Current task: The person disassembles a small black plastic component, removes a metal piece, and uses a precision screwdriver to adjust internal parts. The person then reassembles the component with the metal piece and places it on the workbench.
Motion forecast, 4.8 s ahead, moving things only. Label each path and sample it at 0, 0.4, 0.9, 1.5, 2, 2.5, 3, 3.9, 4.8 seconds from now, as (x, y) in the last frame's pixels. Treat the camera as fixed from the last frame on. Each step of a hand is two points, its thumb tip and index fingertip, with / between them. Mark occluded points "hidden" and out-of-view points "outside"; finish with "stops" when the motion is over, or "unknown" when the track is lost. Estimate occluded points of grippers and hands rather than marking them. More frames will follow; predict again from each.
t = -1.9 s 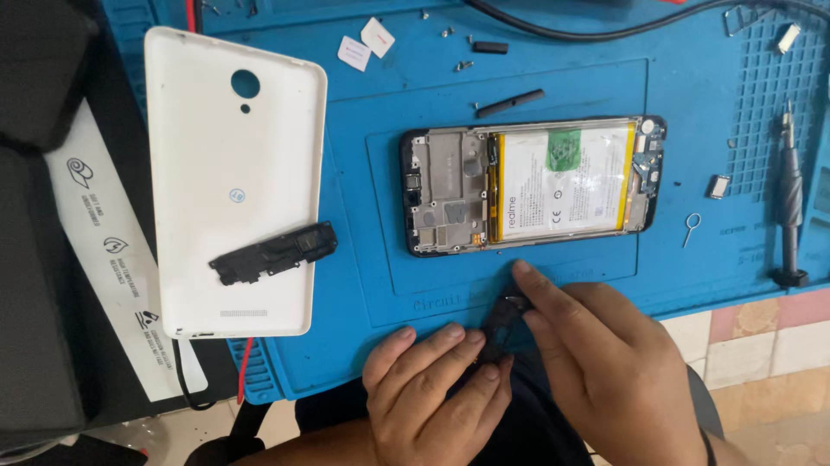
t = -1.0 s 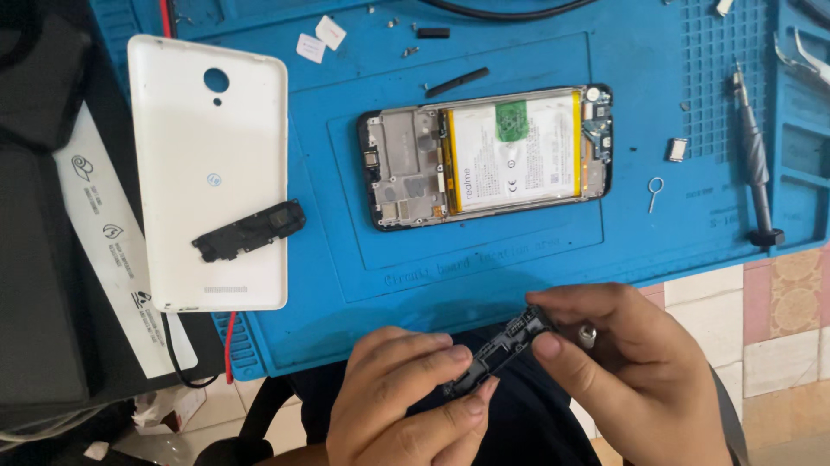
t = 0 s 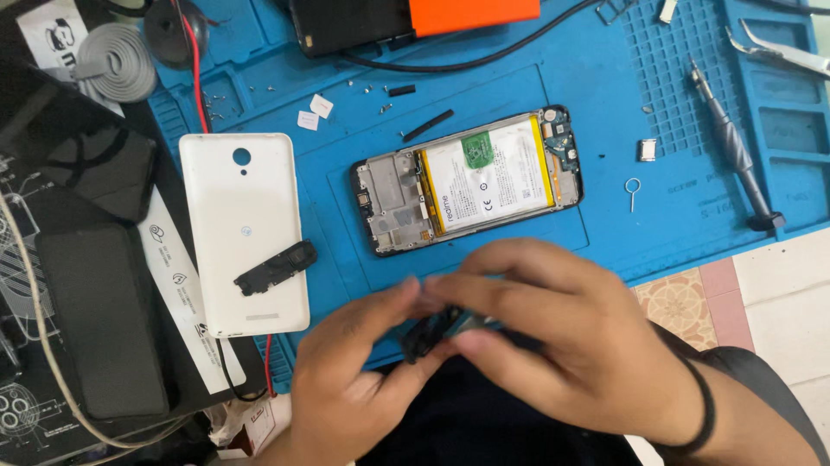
narrow black plastic speaker housing with slot: (434, 331) (443, 315) (442, 299) (453, 282) (480, 267) (465, 272) (450, 276) (453, 280) (449, 266)
silver precision craft knife: (485, 320) (525, 313) (564, 307) (551, 285) (572, 282) (582, 283) (560, 293) (583, 281) (583, 264)
left hand: (453, 347)/(416, 280) (475, 348)/(448, 322) (458, 342)/(444, 312) (451, 293)/(450, 255) (487, 246)/(491, 235) (485, 263)/(484, 260) (443, 250)/(443, 233) (491, 326)/(433, 262) (474, 302)/(438, 249)
right hand: (473, 343)/(440, 296) (492, 323)/(486, 297) (489, 319)/(481, 292) (475, 308)/(470, 281) (499, 290)/(497, 275) (503, 284)/(502, 277) (501, 300)/(497, 276) (502, 300)/(493, 285) (500, 288)/(486, 271)

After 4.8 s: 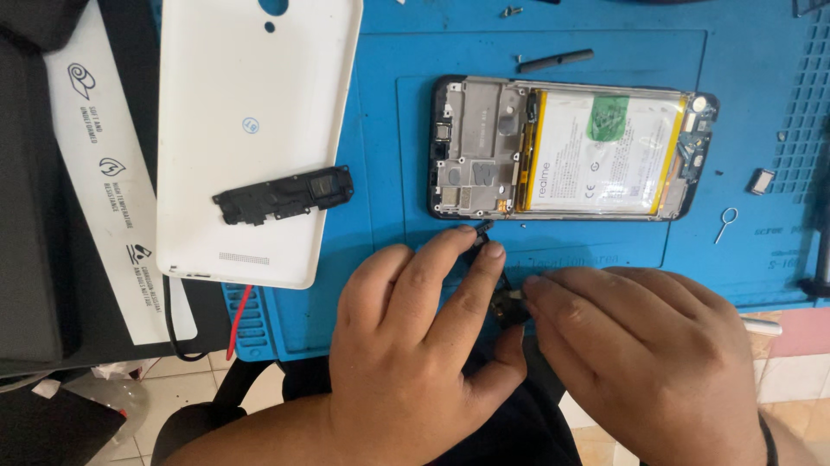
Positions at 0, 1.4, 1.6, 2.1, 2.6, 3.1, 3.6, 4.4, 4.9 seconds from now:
narrow black plastic speaker housing with slot: (497, 278) (490, 279) (479, 284) (477, 297) (483, 294) (474, 295) (465, 289) stops
silver precision craft knife: (645, 309) (613, 312) (626, 293) (612, 261) stops
small rectangular metal speaker: (761, 183) (761, 183) (761, 183) (741, 182) (555, 312) hidden hidden hidden hidden
left hand: (514, 330)/(494, 254) (496, 331)/(486, 250) (481, 342)/(478, 269) (478, 350)/(470, 269) (485, 347)/(471, 254) (475, 343)/(467, 252) (470, 338)/(453, 238) stops
right hand: (547, 318)/(541, 295) (544, 302)/(539, 277) (569, 290)/(564, 264) (763, 206)/(784, 178) (589, 338)/(599, 311) (497, 312)/(499, 276) (495, 310)/(490, 284) (487, 301)/(487, 267) (488, 309)/(484, 280)

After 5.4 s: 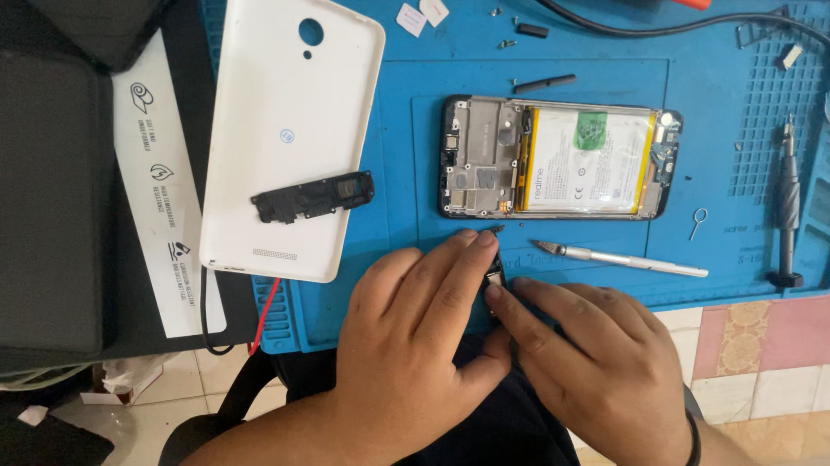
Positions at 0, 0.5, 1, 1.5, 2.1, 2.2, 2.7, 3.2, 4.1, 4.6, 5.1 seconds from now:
narrow black plastic speaker housing with slot: (495, 274) (504, 272) (509, 276) (505, 277) (515, 272) (516, 270) (498, 292) (494, 285) (474, 279) stops
small rectangular metal speaker: (494, 278) (504, 274) (526, 257) (528, 261) (578, 281) (572, 275) (565, 279) (537, 290) (494, 276) hidden hidden
left hand: (492, 329)/(486, 240) (498, 328)/(491, 252) (500, 330)/(493, 264) (499, 329)/(493, 248) (506, 321)/(505, 237) (491, 319)/(498, 239) (460, 316)/(463, 240) (463, 312)/(466, 243) (454, 301)/(459, 241) (455, 298)/(460, 244) (462, 326)/(469, 286)
right hand: (523, 333)/(501, 293) (529, 321)/(514, 282) (548, 295)/(558, 262) (540, 277)/(544, 252) (600, 289)/(592, 264) (597, 283)/(590, 258) (578, 295)/(567, 263) (553, 290)/(554, 274) (507, 285)/(507, 267) (502, 285)/(502, 269) (512, 293)/(494, 271)

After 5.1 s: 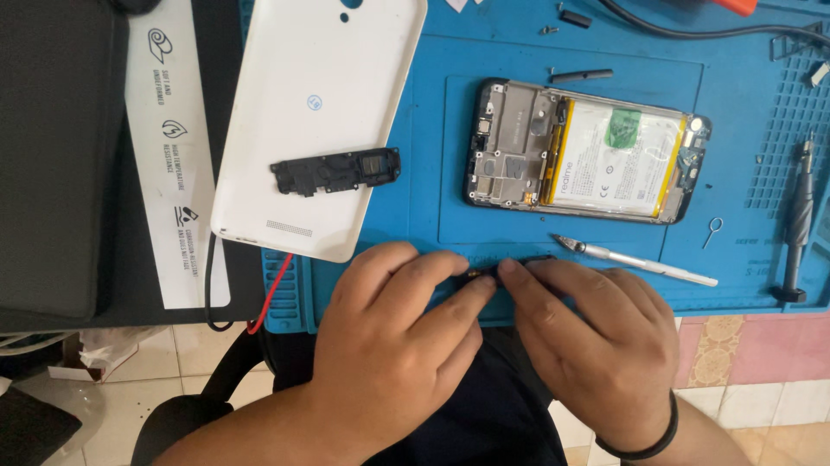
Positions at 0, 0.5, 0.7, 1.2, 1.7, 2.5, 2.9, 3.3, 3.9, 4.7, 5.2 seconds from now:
narrow black plastic speaker housing with slot: (490, 271) (508, 271) (511, 271) (515, 271) (519, 268) (527, 270) (527, 276) (523, 278) (514, 273) (506, 266) (524, 267)
small rectangular metal speaker: hidden hidden hidden (515, 276) (519, 272) (523, 273) (523, 276) (525, 280) (515, 275) (543, 289) (628, 304)
left hand: (471, 322)/(485, 280) (483, 320)/(497, 283) (486, 322)/(500, 282) (491, 316)/(508, 281) (493, 312)/(516, 276) (491, 305)/(508, 273) (497, 294)/(508, 258) (500, 308)/(515, 286) (484, 303)/(497, 287) (480, 312)/(478, 283) (491, 305)/(494, 272)
right hand: (523, 291)/(509, 267) (522, 299)/(517, 271) (524, 307)/(520, 278) (523, 317)/(526, 284) (524, 317)/(529, 282) (533, 326)/(553, 296) (532, 298)/(557, 272) (506, 294)/(548, 276) (503, 283)/(540, 272) (538, 301)/(574, 293) (646, 312)/(651, 295)

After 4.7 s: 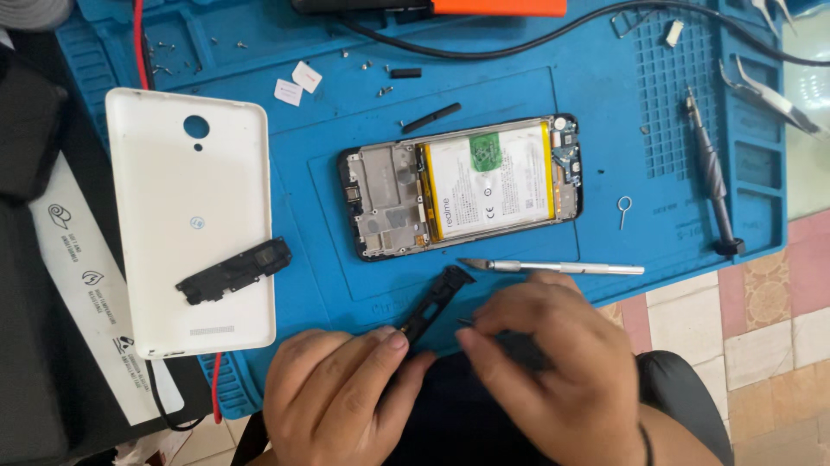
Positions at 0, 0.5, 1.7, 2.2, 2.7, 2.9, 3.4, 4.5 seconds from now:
narrow black plastic speaker housing with slot: (431, 307) (443, 305) (422, 320) (413, 325) (413, 326) (414, 326) (435, 312) (447, 302)
small rectangular metal speaker: (467, 321) (572, 304) (444, 303) hidden hidden hidden hidden (448, 308)
left hand: (424, 353)/(398, 335) (430, 346)/(406, 323) (426, 343)/(389, 315) (424, 346)/(385, 319) (424, 347)/(385, 321) (424, 348)/(384, 321) (429, 343)/(391, 312) (423, 347)/(398, 321)
right hand: (468, 332)/(492, 320) (589, 309)/(590, 290) (471, 312)/(455, 299) (473, 322)/(444, 306) (468, 321)/(443, 308) (471, 324)/(439, 312) (476, 333)/(442, 311) (437, 381)/(452, 319)

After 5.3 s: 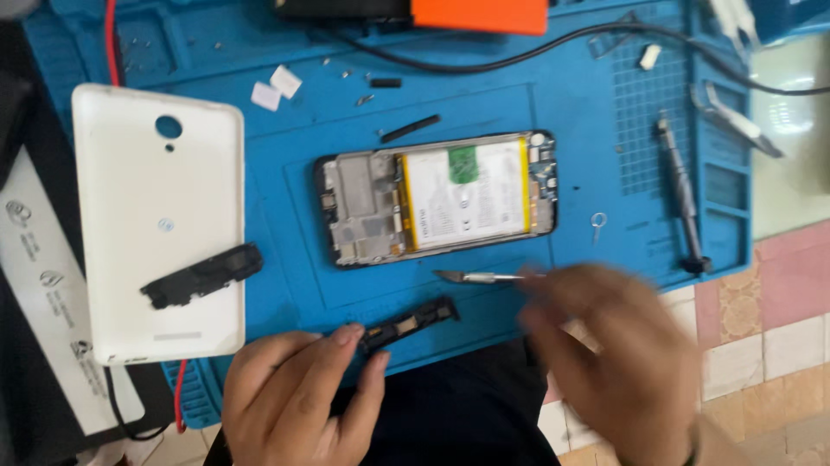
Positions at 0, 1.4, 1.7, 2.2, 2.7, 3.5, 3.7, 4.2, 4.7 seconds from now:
narrow black plastic speaker housing with slot: (406, 324) (413, 320) (409, 313) (405, 309) (412, 313) (417, 312) stops
small whitish rectangular metal piece: (648, 56) (454, 341) stops
left hand: (377, 351)/(350, 324) (403, 330)/(385, 278) (404, 328)/(378, 276) (407, 323)/(380, 273) (411, 329)/(382, 277) (414, 331)/(386, 277) (413, 329)/(385, 278) (415, 332)/(386, 280) (407, 332)/(386, 285)
right hand: (533, 307)/(543, 281) (466, 362)/(470, 337) (467, 358)/(476, 326) (463, 358)/(475, 332) (461, 354)/(477, 329) (459, 354)/(475, 332) (459, 355)/(475, 333) (457, 352)/(476, 332) (460, 351)/(475, 325)

